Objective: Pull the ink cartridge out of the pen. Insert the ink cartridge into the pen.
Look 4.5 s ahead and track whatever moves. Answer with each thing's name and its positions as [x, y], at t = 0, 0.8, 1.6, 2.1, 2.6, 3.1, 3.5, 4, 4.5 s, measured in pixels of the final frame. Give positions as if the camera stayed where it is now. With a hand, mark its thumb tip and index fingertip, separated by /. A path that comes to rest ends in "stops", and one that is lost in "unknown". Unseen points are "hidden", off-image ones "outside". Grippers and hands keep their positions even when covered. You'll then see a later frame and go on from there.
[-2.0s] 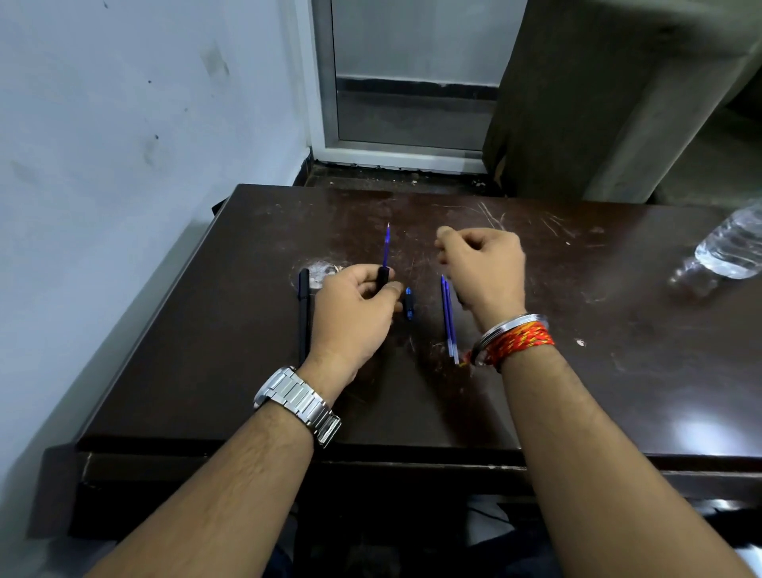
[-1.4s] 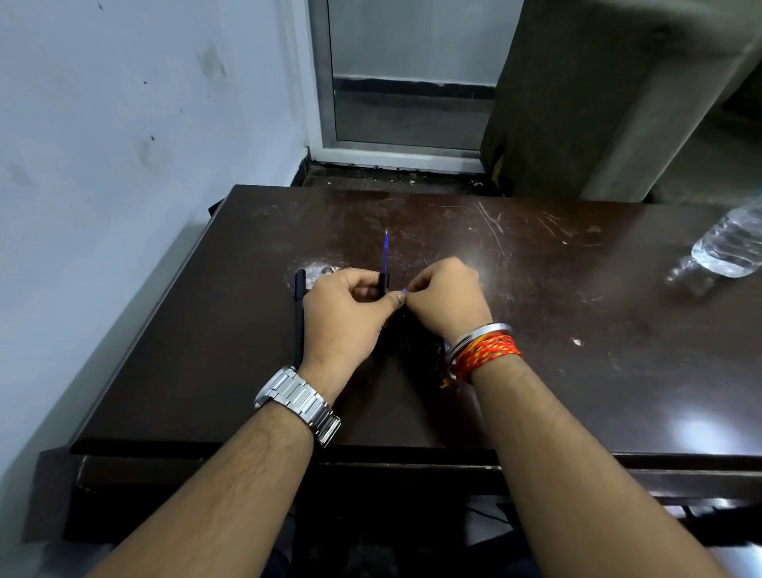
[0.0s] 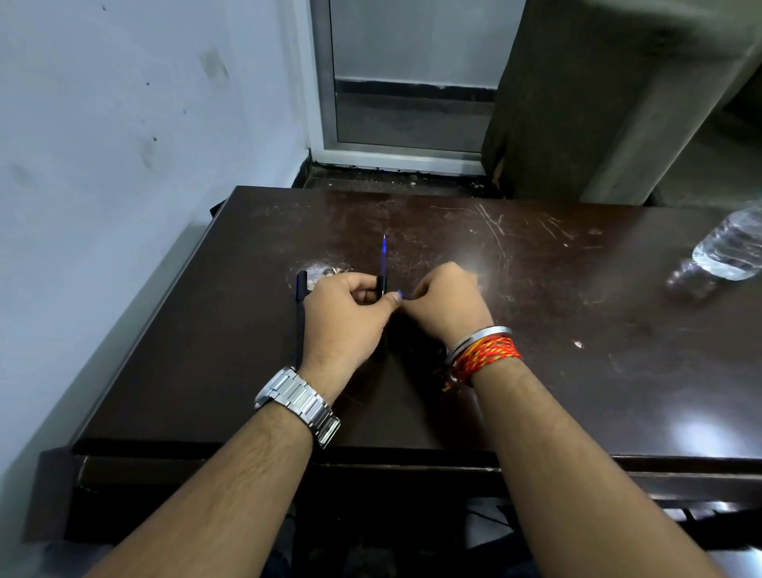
black pen barrel: [380, 293] [393, 300] [385, 298] [385, 296] [386, 298] [390, 301] stops
blue ink cartridge: [383, 260] [401, 264] hidden hidden hidden hidden hidden hidden hidden
black pen grip with blue tip: hidden [412, 226] [395, 250] [395, 254] [396, 253] [396, 252] [392, 253] [396, 256] [400, 254]
left hand: [398, 291]/[391, 285] [407, 301]/[411, 291] [398, 292]/[399, 284] [401, 289]/[403, 282] [403, 292]/[400, 286] [408, 289]/[398, 292] [411, 286]/[388, 287] [410, 292]/[400, 294] [403, 290]/[401, 290]
right hand: [396, 295]/[416, 306] [411, 226]/[409, 227] [392, 251]/[393, 265] [394, 248]/[414, 254] [382, 255]/[391, 257] [378, 264]/[388, 268] [376, 266]/[386, 269] [377, 267]/[394, 276] [389, 255]/[393, 262]

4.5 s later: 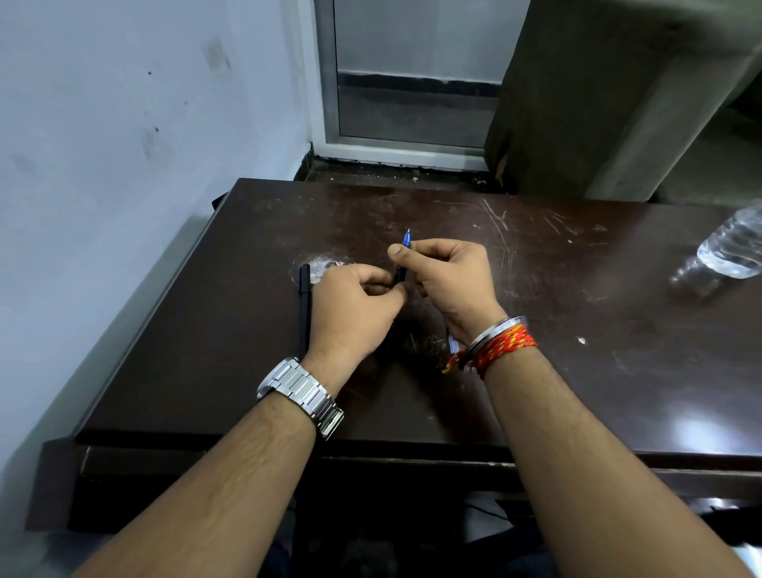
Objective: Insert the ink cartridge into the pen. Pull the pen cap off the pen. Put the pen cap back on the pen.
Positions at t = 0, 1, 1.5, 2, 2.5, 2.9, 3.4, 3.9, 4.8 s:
black pen barrel: [395, 291] [393, 302] [398, 304] [408, 302] [391, 292] [383, 285] [329, 296] [337, 299] [345, 306]
black pen grip with blue tip: [405, 248] [397, 253] [406, 255] [420, 260] hidden hidden hidden hidden hidden
blue and black pen cap: hidden hidden [461, 243] [431, 219] [406, 246] [398, 251] [323, 278] [340, 278] [349, 279]
black capped pen: [304, 311] [304, 311] [304, 311] [304, 311] [304, 311] [304, 311] [316, 297] [327, 284] [336, 288]
bunch of blue ink refills: [452, 343] [452, 343] [452, 343] [452, 343] [452, 343] [451, 335] [450, 324] [448, 314] [427, 310]
left hand: [407, 284]/[405, 284] [406, 283]/[396, 282] [416, 291]/[401, 287] [422, 298]/[414, 293] [399, 285]/[403, 286] [388, 280]/[390, 284] [336, 296]/[317, 298] [347, 294]/[327, 299] [366, 296]/[335, 303]
right hand: [393, 249]/[397, 256] [458, 268]/[461, 265] [462, 248]/[460, 248] [427, 224]/[428, 220] [396, 250]/[398, 224] [387, 249]/[400, 229] [397, 257]/[405, 256] [429, 298]/[455, 296] [420, 281]/[432, 295]

